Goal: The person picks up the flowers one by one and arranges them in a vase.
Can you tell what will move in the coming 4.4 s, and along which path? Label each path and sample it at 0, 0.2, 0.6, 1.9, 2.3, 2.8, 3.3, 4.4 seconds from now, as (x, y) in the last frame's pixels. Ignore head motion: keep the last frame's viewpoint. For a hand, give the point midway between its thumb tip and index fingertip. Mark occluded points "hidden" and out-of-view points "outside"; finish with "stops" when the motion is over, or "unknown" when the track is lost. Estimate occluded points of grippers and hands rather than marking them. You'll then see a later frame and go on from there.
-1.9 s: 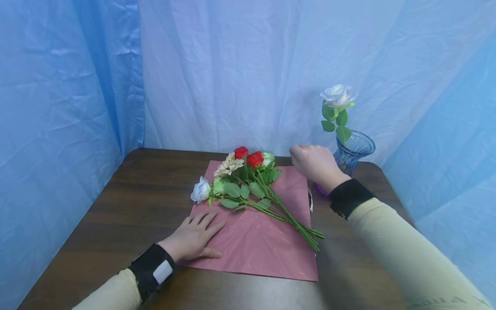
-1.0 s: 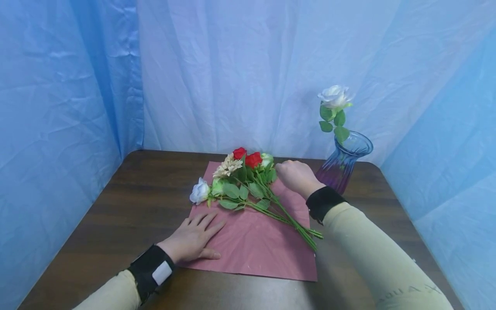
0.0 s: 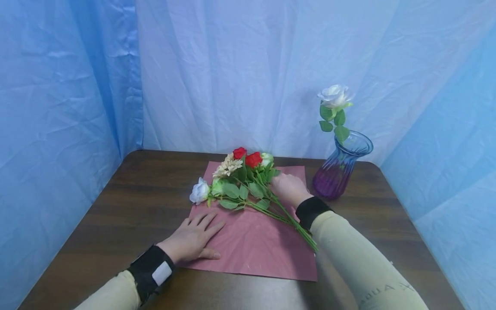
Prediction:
large red rose: (254, 162) (254, 162) (254, 162) (254, 162) (254, 161) (255, 160) (254, 157) (247, 149)
right hand: (270, 189) (269, 191) (268, 194) (271, 194) (271, 193) (272, 190) (271, 188) (279, 178)

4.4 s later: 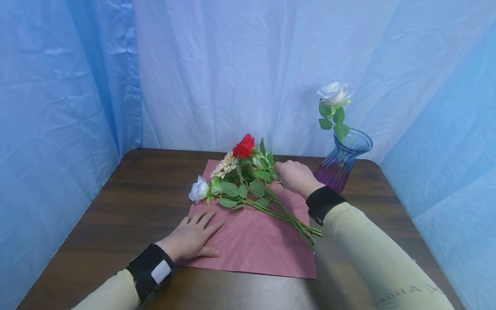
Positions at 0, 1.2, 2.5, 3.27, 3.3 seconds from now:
large red rose: (246, 147) (235, 154) (219, 168) (222, 151) (224, 148)
right hand: (279, 176) (281, 168) (270, 160) (275, 150) (277, 148)

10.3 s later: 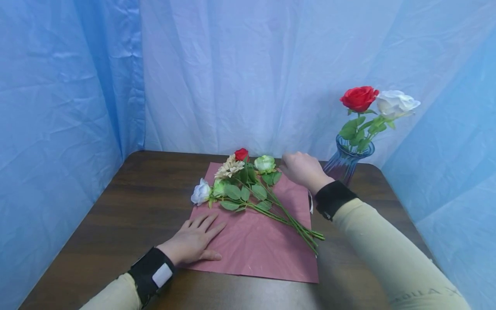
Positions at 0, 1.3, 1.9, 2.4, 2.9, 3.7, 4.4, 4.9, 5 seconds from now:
pale green rose: (265, 165) (265, 165) (265, 165) (264, 165) (265, 167) (267, 165) (269, 148) (261, 141) (257, 142)
right hand: (280, 169) (279, 185) (274, 192) (272, 193) (276, 193) (278, 197) (281, 184) (281, 177) (281, 176)

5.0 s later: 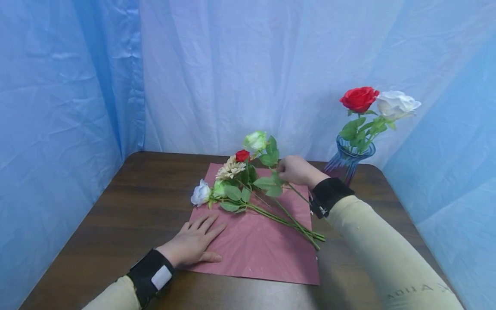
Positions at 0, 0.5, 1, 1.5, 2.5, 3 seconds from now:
pale green rose: (257, 143) (238, 147) (218, 164) (211, 185) (216, 174) (238, 130)
right hand: (281, 177) (271, 174) (262, 176) (256, 179) (262, 159) (283, 139)

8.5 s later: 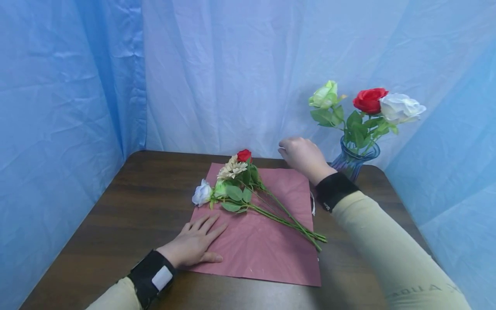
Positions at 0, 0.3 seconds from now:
right hand: (280, 153) (275, 163)

